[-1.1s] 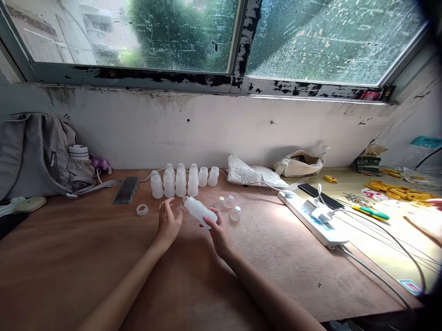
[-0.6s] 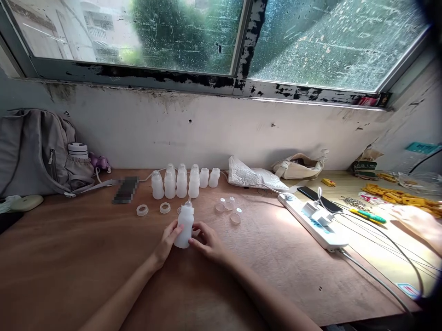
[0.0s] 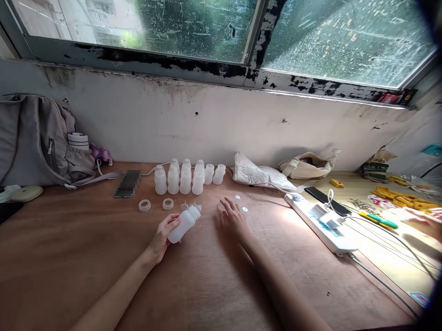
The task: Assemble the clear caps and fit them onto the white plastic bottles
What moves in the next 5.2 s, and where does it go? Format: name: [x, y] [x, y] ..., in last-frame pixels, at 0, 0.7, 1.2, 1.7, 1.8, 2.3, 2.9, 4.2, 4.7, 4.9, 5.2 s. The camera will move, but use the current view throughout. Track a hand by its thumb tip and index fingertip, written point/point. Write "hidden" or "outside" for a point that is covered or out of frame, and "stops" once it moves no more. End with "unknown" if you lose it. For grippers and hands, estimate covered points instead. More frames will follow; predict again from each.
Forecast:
white plastic baby bottle: [184, 224] [183, 223] [182, 228] [181, 230] [180, 231] [179, 235] [182, 232] [209, 183] stops
clear dome cap: [222, 209] [217, 211] [205, 223] [203, 227] [202, 228] [201, 232] [203, 228] [210, 169] stops
left hand: [181, 219]/[183, 217] [180, 221]/[181, 216] [180, 226]/[182, 222] [178, 228]/[179, 225] [178, 228]/[177, 226] [176, 231]/[173, 230] [180, 229]/[177, 227] [167, 218]/[170, 214] [167, 219]/[171, 214] [168, 218]/[171, 212] [170, 214]/[172, 205]
right hand: [227, 211]/[220, 200] [223, 208]/[224, 208] [213, 219]/[213, 218] [209, 225]/[208, 222] [209, 227]/[206, 223] [207, 232]/[207, 230] [208, 229]/[205, 222] [212, 173]/[211, 167] [213, 175]/[209, 172] [204, 196]/[200, 194] [196, 210]/[195, 206]

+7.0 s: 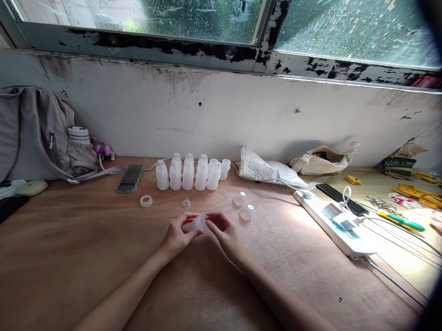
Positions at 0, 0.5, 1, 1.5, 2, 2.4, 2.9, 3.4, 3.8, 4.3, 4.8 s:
translucent screw ring: [199, 222] [199, 225] [199, 233] [197, 228] [200, 232] [200, 233] [200, 236] [200, 232] [201, 235] [198, 228] [200, 233]
clear silicone nipple: [202, 222] [199, 224] [199, 231] [197, 227] [200, 229] [200, 231] [200, 234] [200, 230] [201, 234] [198, 226] [200, 231]
left hand: [203, 231]/[200, 217] [199, 225]/[200, 221] [199, 231]/[198, 233] [196, 224]/[197, 225] [198, 227]/[199, 226] [199, 227]/[198, 229] [199, 231]/[196, 233] [197, 228]/[196, 232] [198, 232]/[196, 235] [196, 225]/[197, 225] [198, 228]/[197, 231]
right hand: [208, 221]/[208, 216] [203, 225]/[200, 222] [201, 228]/[199, 228] [200, 228]/[198, 222] [202, 227]/[197, 225] [201, 227]/[201, 229] [199, 230]/[201, 231] [201, 227]/[198, 227] [203, 231]/[200, 230] [200, 227]/[199, 223] [202, 227]/[195, 226]

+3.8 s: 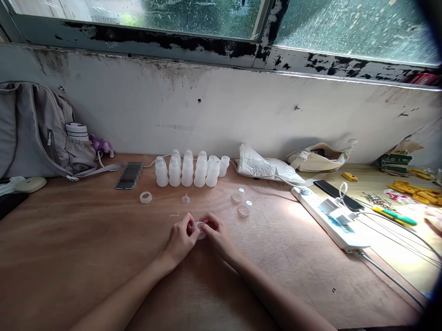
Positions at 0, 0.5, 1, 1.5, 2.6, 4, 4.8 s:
translucent screw ring: [200, 230] [197, 223] [199, 227] [199, 227] [198, 226] [199, 228] [193, 221]
clear silicone nipple: [200, 228] [197, 221] [199, 226] [199, 226] [198, 224] [199, 226] [196, 215]
left hand: [197, 227]/[195, 230] [195, 220]/[196, 220] [198, 223]/[196, 226] [198, 223]/[196, 226] [195, 224]/[195, 225] [197, 226]/[198, 224] [195, 224]/[196, 212]

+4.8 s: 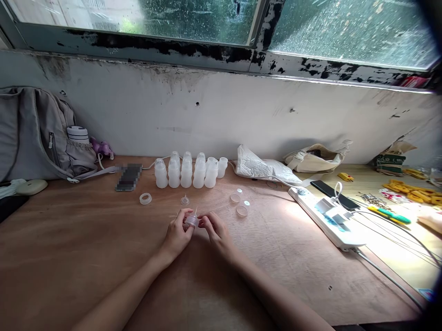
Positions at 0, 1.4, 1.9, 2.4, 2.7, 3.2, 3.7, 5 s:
white plastic baby bottle: hidden [216, 158] [224, 149] [206, 213] [206, 215] [204, 215] [206, 218] [207, 228]
translucent screw ring: [192, 221] [179, 209] [183, 211] [184, 212] [185, 211] [183, 208] [188, 211] [188, 213]
clear silicone nipple: [195, 215] [182, 203] [183, 205] [183, 208] [184, 207] [181, 206] [181, 208] [184, 210]
left hand: [193, 224]/[195, 213] [182, 206]/[185, 201] [186, 208]/[184, 201] [191, 214]/[187, 204] [190, 213]/[188, 205] [184, 209]/[183, 202] [192, 214]/[186, 205] [190, 216]/[191, 206]
right hand: [202, 221]/[198, 220] [217, 158]/[215, 159] [239, 140]/[238, 140] [213, 209]/[217, 197] [211, 215]/[216, 199] [206, 225]/[204, 208] [209, 226]/[204, 208] [211, 213]/[199, 221]

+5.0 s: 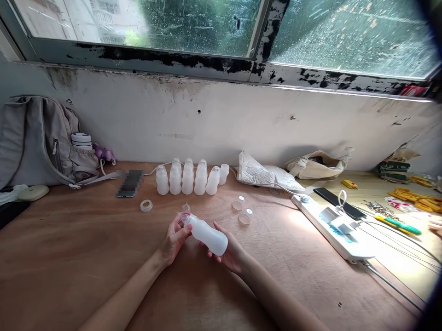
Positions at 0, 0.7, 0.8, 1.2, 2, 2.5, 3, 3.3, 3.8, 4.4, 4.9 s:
white plastic baby bottle: [209, 237] [206, 220] [206, 219] [204, 224] [209, 228] [207, 226] [205, 224] [209, 228] [210, 230] [209, 235] [203, 221]
translucent screw ring: [190, 222] [186, 222] [186, 221] [184, 224] [190, 223] [189, 223] [188, 223] [191, 225] [192, 228] [192, 229] [191, 209]
clear silicone nipple: [185, 219] [179, 223] [179, 222] [178, 225] [184, 221] [183, 221] [181, 222] [184, 224] [185, 226] [185, 228] [185, 202]
left hand: [192, 225]/[192, 215] [192, 222]/[194, 217] [192, 222]/[194, 215] [189, 220]/[193, 212] [191, 221]/[192, 213] [190, 221]/[191, 214] [190, 220]/[191, 215] [195, 226]/[193, 216] [196, 227]/[200, 221] [198, 232]/[197, 233] [190, 219]/[191, 212]
right hand: [213, 222]/[200, 230] [222, 221]/[216, 210] [219, 226]/[216, 208] [218, 224]/[213, 215] [226, 212]/[216, 226] [219, 220]/[212, 214] [217, 224]/[212, 215] [217, 219]/[214, 230] [213, 233]/[215, 228] [217, 223]/[210, 234] [211, 225]/[204, 220]

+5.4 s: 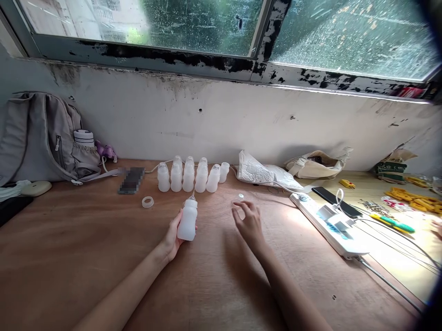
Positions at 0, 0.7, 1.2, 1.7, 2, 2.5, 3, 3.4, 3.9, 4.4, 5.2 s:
white plastic baby bottle: [187, 222] [194, 227] [196, 227] [197, 227] [197, 231] [195, 238] [199, 244] [199, 240] [224, 152] [215, 165] [211, 176]
clear dome cap: [242, 213] [221, 209] [220, 215] [217, 222] [223, 228] [216, 240] [218, 245] [219, 239] [247, 153] [218, 154] [214, 158]
translucent screw ring: [191, 205] [204, 214] [210, 220] [210, 223] [214, 228] [211, 239] [214, 245] [215, 239] [240, 152] [217, 159] [214, 164]
clear silicone nipple: [192, 197] [209, 209] [216, 216] [217, 222] [220, 228] hidden hidden hidden hidden hidden hidden
left hand: [184, 210]/[194, 214] [199, 223]/[201, 215] [202, 232]/[199, 216] [200, 235]/[200, 219] [203, 242]/[202, 222] [183, 217]/[192, 223] [189, 227]/[196, 237] [192, 228]/[197, 230] [179, 211]/[180, 206] [183, 218]/[189, 212] [182, 218]/[188, 212]
right hand: [233, 211]/[232, 205] [230, 209]/[228, 202] [225, 215]/[221, 206] [222, 213]/[224, 222] [222, 214]/[217, 225] [220, 226]/[216, 240] [221, 233]/[216, 245] [219, 224]/[214, 232] [248, 151]/[251, 146] [218, 150]/[220, 146] [213, 152]/[212, 150]

